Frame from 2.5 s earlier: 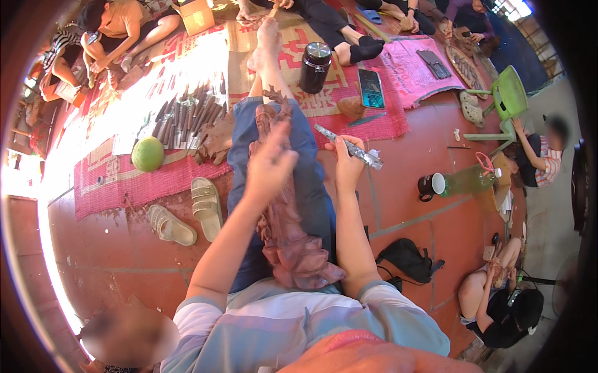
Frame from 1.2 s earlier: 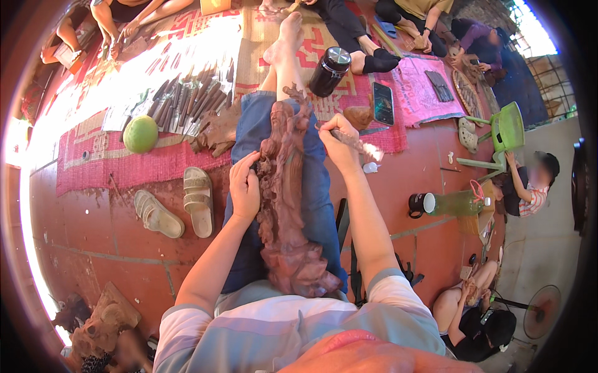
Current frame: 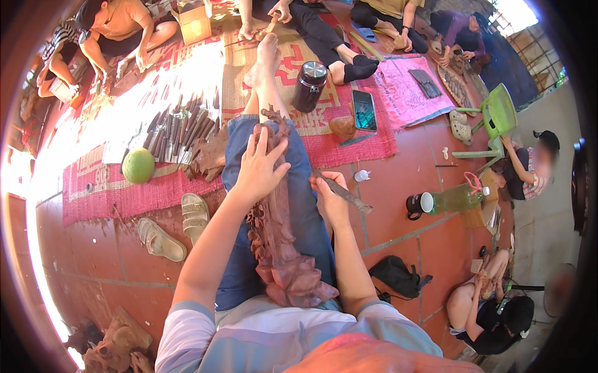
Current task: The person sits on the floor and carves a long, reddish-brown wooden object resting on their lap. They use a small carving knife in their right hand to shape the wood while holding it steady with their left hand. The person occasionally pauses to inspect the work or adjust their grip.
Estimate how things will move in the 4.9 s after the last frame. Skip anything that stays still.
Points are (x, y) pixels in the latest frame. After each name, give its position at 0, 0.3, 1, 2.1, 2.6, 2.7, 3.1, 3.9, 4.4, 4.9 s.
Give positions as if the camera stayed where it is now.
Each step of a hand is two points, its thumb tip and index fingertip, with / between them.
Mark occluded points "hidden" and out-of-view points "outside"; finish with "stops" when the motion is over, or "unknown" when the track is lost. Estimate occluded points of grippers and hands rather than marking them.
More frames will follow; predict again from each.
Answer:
flat metal carving knife: (342, 192) (337, 140) (306, 103) (281, 104) (295, 99) (292, 101) (300, 103) (302, 100) (287, 102) (291, 99)
left hand: (281, 162)/(281, 141) (249, 175)/(241, 157) (252, 197)/(252, 174) stops
right hand: (319, 178)/(322, 174) (309, 141)/(307, 138) (289, 130)/(292, 122) (278, 125)/(282, 117) (283, 124)/(287, 117) (282, 124)/(286, 117) (283, 127)/(286, 120) (283, 128)/(287, 122) (279, 129)/(282, 122) (278, 123)/(283, 118)

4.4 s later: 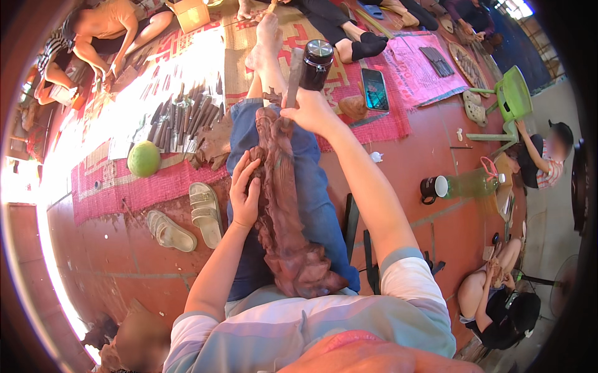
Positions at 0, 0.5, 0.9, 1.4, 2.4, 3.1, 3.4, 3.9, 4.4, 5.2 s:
reddish-brown carved wooden statue: (279, 200) (280, 200) (278, 201) (277, 199) (271, 209) (271, 203) (268, 204) (276, 202) stops
flat metal carving knife: (292, 84) (297, 80) (287, 92) (305, 83) (286, 81) (282, 72) (290, 79) (307, 77) (304, 92) (317, 88)
left hand: (256, 181)/(258, 161) (256, 181)/(259, 162) (254, 181)/(256, 163) (254, 180)/(257, 162) (241, 176)/(244, 157) (242, 173)/(244, 154) (241, 173)/(242, 155) (247, 179)/(250, 161) (252, 180)/(255, 162) (254, 182)/(257, 162)
right hand: (285, 112)/(288, 105) (284, 106)/(289, 101) (280, 112)/(283, 107) (288, 109)/(292, 102) (273, 115)/(278, 104) (269, 107)/(272, 95) (272, 110)/(273, 97) (281, 110)/(286, 107) (286, 119)/(291, 109) (294, 111)/(300, 105)

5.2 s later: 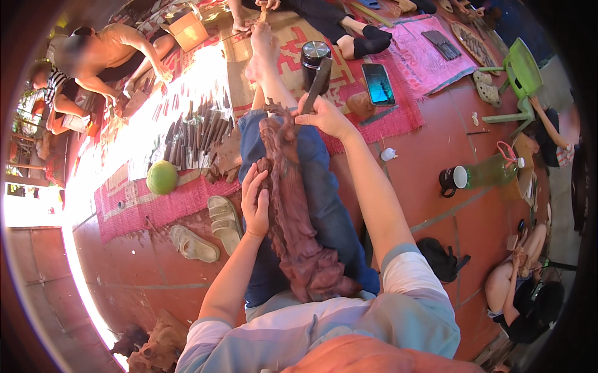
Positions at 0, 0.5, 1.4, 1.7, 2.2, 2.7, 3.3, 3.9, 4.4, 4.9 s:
flat metal carving knife: (315, 91) (312, 87) (290, 88) (290, 88) (293, 84) (287, 94) (291, 99) (382, 173) (352, 172) (316, 155)
left hand: (264, 192)/(265, 173) (263, 192)/(264, 173) (264, 192)/(265, 172) (264, 192)/(265, 173) (264, 189)/(266, 171) (266, 190)/(267, 172) (270, 189)/(270, 171) (279, 164)/(274, 141) (261, 177)/(262, 166) (254, 184)/(258, 171)
right hand: (295, 118)/(301, 111) (292, 119)/(298, 111) (284, 119)/(287, 110) (285, 118)/(287, 109) (283, 114)/(286, 106) (286, 118)/(291, 111) (289, 120)/(292, 113) (358, 170)/(361, 164) (334, 160)/(326, 148) (303, 143)/(305, 140)

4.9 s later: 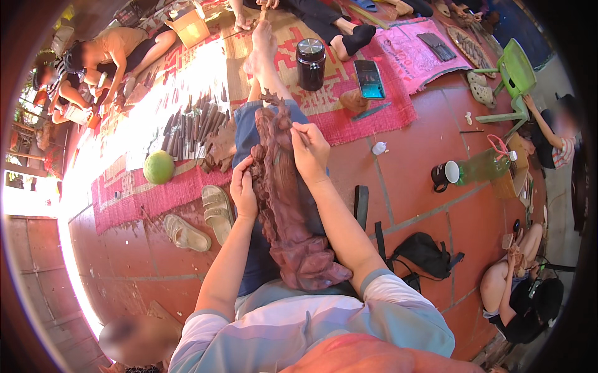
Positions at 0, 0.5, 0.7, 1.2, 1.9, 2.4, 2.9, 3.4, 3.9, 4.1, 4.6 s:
flat metal carving knife: (306, 143) (303, 148) (301, 159) (306, 140) (294, 156) (300, 156) (297, 143) (294, 147) (296, 144) (303, 141) (366, 190)
left hand: (247, 171)/(251, 159) (258, 167)/(252, 151) (258, 168)/(251, 151) (257, 167)/(252, 150) (255, 168)/(250, 151) (255, 168)/(251, 151) (255, 167)/(250, 151) (257, 168)/(252, 152) (260, 168)/(254, 152) (260, 167)/(254, 151) (270, 142)/(264, 131)
right hand: (294, 131)/(296, 128) (289, 137)/(291, 136) (287, 137)/(290, 135) (289, 133)/(290, 131) (283, 142)/(285, 141) (286, 136)/(287, 134) (284, 132)/(284, 132) (284, 136)/(283, 132) (284, 132)/(284, 130) (287, 131)/(288, 129) (361, 182)/(357, 178)

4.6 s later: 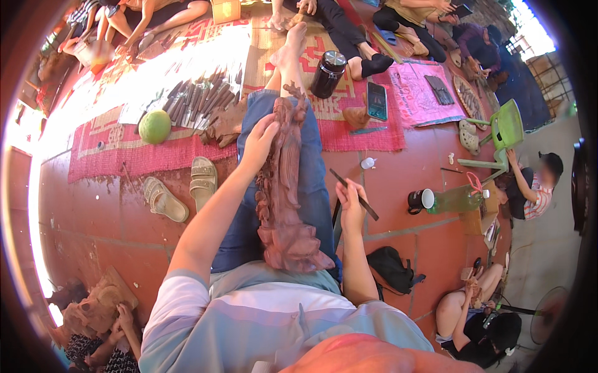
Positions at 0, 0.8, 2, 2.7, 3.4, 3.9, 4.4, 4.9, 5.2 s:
flat metal carving knife: (354, 194) (351, 214) (316, 202) (316, 197) (309, 210) (321, 193) (318, 215) (316, 209) (316, 210)
left hand: (279, 129)/(275, 118) (236, 212)/(237, 198) (283, 228)/(256, 198) (284, 231)/(256, 200) stops
right hand: (351, 185)/(348, 182) (351, 207)/(351, 207) (297, 182)/(304, 181) (295, 175)/(301, 176) (291, 185)/(296, 186) (298, 179)/(303, 181) (296, 194)/(301, 195) stops

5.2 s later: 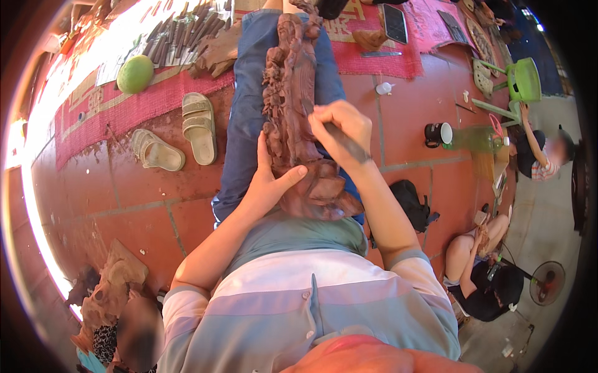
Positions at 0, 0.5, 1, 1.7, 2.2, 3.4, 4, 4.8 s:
flat metal carving knife: (340, 138) (349, 130) (344, 140) (337, 132) (349, 129) (346, 120) (343, 122) (334, 116)
left hand: (304, 166)/(266, 131) (304, 165)/(265, 131) (301, 165)/(264, 131) (300, 165)/(263, 131) (300, 165)/(263, 131) (277, 124)/(264, 99) (281, 129)/(266, 100) (277, 134)/(262, 103)
right hand: (315, 120)/(322, 121) (316, 116)/(323, 116) (315, 122)/(322, 122) (311, 115)/(317, 115) (317, 115)/(323, 115) (315, 100)/(321, 101) (315, 108)/(319, 103) (310, 95)/(316, 93)

